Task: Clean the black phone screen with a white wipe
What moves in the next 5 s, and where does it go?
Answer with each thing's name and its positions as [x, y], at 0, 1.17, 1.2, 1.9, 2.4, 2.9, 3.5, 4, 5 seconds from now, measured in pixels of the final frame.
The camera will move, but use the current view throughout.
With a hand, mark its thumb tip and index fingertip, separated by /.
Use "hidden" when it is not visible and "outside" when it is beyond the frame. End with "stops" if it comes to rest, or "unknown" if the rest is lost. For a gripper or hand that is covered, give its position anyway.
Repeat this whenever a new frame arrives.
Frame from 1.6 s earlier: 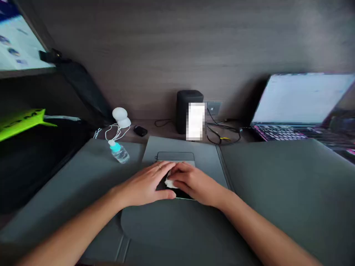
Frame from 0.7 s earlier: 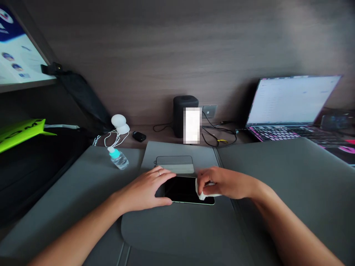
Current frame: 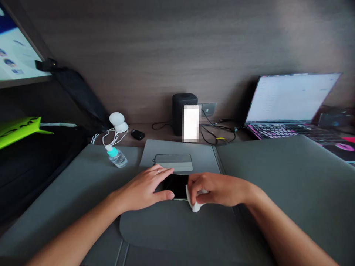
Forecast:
white wipe: [193, 200] [236, 165] stops
clear screen protector: [174, 163] [178, 164] [178, 165] [177, 166] [183, 164] [181, 170] [178, 185] stops
left hand: [174, 196]/[176, 171] [161, 172]/[167, 155] [161, 172]/[167, 156] [162, 172]/[169, 155] [167, 173]/[174, 164] [167, 176]/[174, 164] [170, 197]/[175, 170] [167, 202]/[173, 176] [169, 201]/[175, 177]
right hand: [193, 203]/[192, 211] [195, 165]/[191, 153] [194, 165]/[190, 153] [190, 163]/[185, 158] [200, 161]/[192, 160] [194, 181]/[186, 165] [194, 202]/[186, 175] [192, 206]/[185, 178] [195, 207]/[186, 179]

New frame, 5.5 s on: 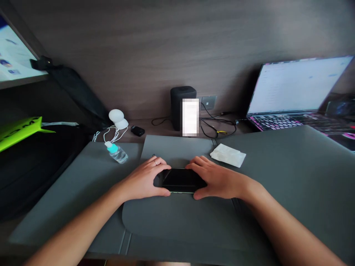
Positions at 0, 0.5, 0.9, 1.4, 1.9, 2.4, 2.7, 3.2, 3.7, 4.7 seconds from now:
white wipe: [228, 155] [228, 155] [228, 155] [228, 155] [228, 155] [228, 155] [228, 155] [228, 155] [218, 154] [184, 180]
right hand: [195, 199]/[186, 173] [193, 195]/[185, 171] [193, 189]/[185, 171] [192, 181]/[185, 172] [194, 177]/[194, 180] [189, 177]/[189, 182] [185, 177]/[185, 183] [178, 179]/[179, 185] [221, 158]/[218, 152] [192, 182]/[187, 183]

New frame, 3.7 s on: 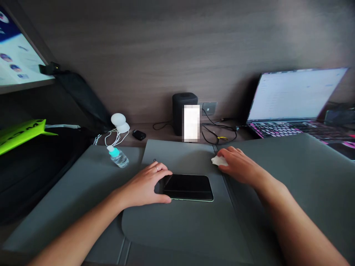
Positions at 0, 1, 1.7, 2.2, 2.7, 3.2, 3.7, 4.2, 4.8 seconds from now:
white wipe: [220, 160] [186, 187] [197, 190] [202, 193] [195, 185] [193, 184] [189, 187] [191, 193] [186, 186]
right hand: [222, 165]/[219, 159] [194, 189]/[189, 190] [201, 202]/[196, 192] [204, 201]/[201, 196] [199, 185]/[200, 192] [195, 184]/[196, 189] [194, 197]/[190, 193] [200, 201]/[190, 196] [192, 185]/[188, 190]

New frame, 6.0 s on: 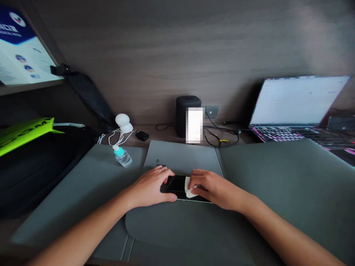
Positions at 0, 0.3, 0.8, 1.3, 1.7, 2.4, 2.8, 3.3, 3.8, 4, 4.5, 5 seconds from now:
white wipe: [189, 188] [187, 190] [188, 184] [180, 188] [181, 186] [186, 191] [187, 189] [184, 189] [191, 186] [191, 188] [188, 185] [184, 182]
right hand: [194, 187]/[194, 193] [192, 189]/[192, 194] [190, 186]/[189, 191] [186, 187]/[186, 191] [187, 186]/[187, 190] [190, 189]/[188, 191] [191, 191]/[189, 197] [189, 186]/[190, 190] [195, 186]/[193, 194] [194, 186]/[191, 192] [193, 184]/[186, 188] [189, 183]/[188, 187]

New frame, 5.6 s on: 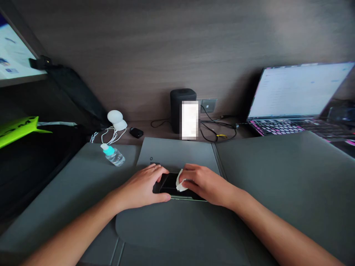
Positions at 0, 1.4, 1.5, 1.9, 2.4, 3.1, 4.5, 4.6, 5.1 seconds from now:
white wipe: [181, 181] [187, 183] [181, 190] [179, 186] [177, 194] [179, 185] [178, 193] [183, 193] [183, 192]
right hand: [187, 181]/[184, 187] [187, 185]/[184, 190] [186, 188]/[184, 194] [185, 187]/[182, 192] [182, 191]/[181, 195] [179, 187]/[176, 191] [183, 198]/[179, 196] [186, 200]/[180, 198] [188, 196]/[185, 199]

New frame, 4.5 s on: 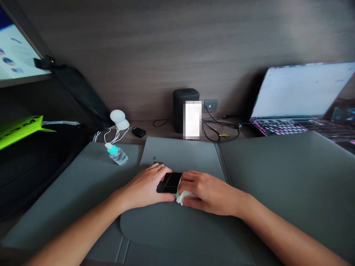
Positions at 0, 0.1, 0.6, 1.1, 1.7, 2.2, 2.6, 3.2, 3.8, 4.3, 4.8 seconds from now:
white wipe: [183, 194] [188, 193] [187, 193] [182, 183] [173, 182] [172, 182] [177, 190] [184, 186] [187, 187] [192, 190] [189, 188]
left hand: [172, 197]/[173, 176] [171, 197]/[172, 177] [172, 198]/[172, 177] [173, 198]/[171, 177] [173, 197]/[169, 183] [178, 210]/[173, 179] [178, 206]/[173, 177] [173, 203]/[171, 177] [173, 200]/[171, 176] stops
right hand: [188, 199]/[183, 197] [191, 200]/[185, 198] [192, 196]/[189, 199] [186, 183]/[182, 187] [181, 194]/[171, 190] [183, 210]/[167, 197] [186, 200]/[183, 205] [189, 191]/[187, 196] [191, 190]/[186, 194] [191, 188]/[189, 192] [189, 184]/[193, 192]

